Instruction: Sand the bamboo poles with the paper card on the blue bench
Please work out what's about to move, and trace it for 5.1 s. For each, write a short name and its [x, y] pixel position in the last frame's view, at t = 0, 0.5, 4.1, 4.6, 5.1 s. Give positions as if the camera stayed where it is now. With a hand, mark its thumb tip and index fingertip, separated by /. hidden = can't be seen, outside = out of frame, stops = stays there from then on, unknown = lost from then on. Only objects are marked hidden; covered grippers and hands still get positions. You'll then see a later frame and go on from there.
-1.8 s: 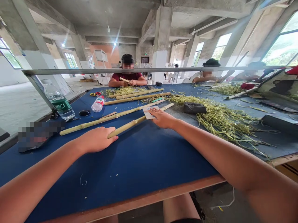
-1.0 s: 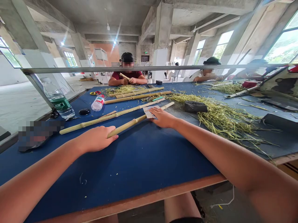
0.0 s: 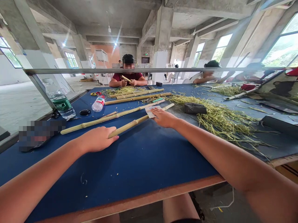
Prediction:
white sanding paper card: [151, 111] [147, 111] [157, 107] [164, 106] [155, 108]
right hand: [153, 117]/[149, 110] [148, 116]/[143, 112] [154, 112]/[150, 108] [158, 109]/[156, 107] [154, 111]/[150, 108]

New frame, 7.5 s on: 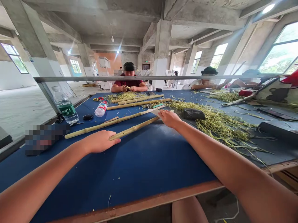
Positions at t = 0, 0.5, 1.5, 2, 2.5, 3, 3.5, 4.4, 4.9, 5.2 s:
white sanding paper card: [157, 112] [163, 102] hidden hidden [155, 112] [141, 117] [132, 118] [130, 118] [125, 120] [152, 111]
yellow-green bamboo pole: [141, 126] [141, 125] [141, 125] [139, 125] [137, 124] [135, 124] [127, 123] [136, 120] [141, 118] [137, 120]
right hand: [158, 114]/[155, 114] [163, 111]/[158, 105] unknown

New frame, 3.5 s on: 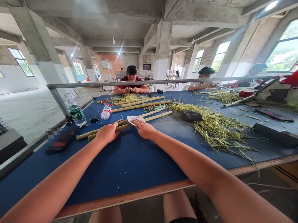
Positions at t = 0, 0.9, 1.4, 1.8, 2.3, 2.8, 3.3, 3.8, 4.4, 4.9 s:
white sanding paper card: [135, 120] [133, 120] [128, 122] [153, 113] [137, 117] [133, 119] [135, 119] [143, 115] [155, 112] [138, 116]
yellow-green bamboo pole: [130, 125] [138, 122] [143, 119] [140, 122] [138, 122] [139, 122] [137, 122] [139, 121] [141, 122] [139, 122]
right hand: [138, 124]/[132, 119] [136, 127]/[130, 122] [134, 128]/[126, 122] [153, 118]/[149, 114] [141, 124]/[135, 120] [136, 127]/[128, 122] [138, 126]/[132, 122] [146, 121]/[142, 117] [154, 119]/[150, 114] [144, 123]/[138, 119]

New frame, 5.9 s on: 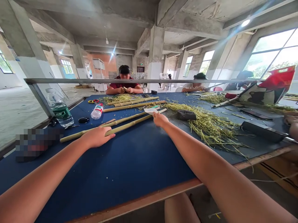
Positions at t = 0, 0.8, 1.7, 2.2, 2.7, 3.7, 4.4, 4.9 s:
white sanding paper card: [151, 111] [148, 112] [124, 121] [136, 116] [146, 112] [129, 117] [141, 114] [142, 113]
left hand: [115, 134]/[109, 137] [115, 134]/[109, 136] [114, 134]/[107, 138] [114, 134]/[109, 138] [115, 133]/[108, 138] [115, 134]/[109, 137] [110, 135]/[104, 136] [106, 133]/[104, 127]
right hand: [153, 116]/[150, 114] [150, 118]/[146, 115] [131, 126]/[125, 123] unknown

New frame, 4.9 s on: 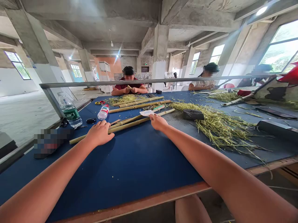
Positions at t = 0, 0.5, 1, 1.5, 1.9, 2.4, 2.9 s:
white sanding paper card: [147, 113] [144, 113] [131, 120] [130, 124] [133, 120] [138, 118] [140, 117]
yellow-green bamboo pole: [139, 122] [138, 124] [143, 127] [143, 126] [140, 126] stops
yellow-green bamboo pole: [121, 124] [122, 126] [130, 127] [130, 127] [126, 126] stops
left hand: [112, 133]/[110, 127] [109, 137]/[111, 133] [111, 139]/[113, 137] [111, 136]/[111, 136] [110, 137]/[104, 133] [107, 135]/[104, 134] [108, 135]/[106, 134]
right hand: [151, 117]/[148, 117] [149, 117]/[145, 115] [137, 127]/[130, 123] [132, 133]/[124, 127] [136, 125]/[132, 122] [141, 121]/[138, 120] [143, 120]/[141, 121]

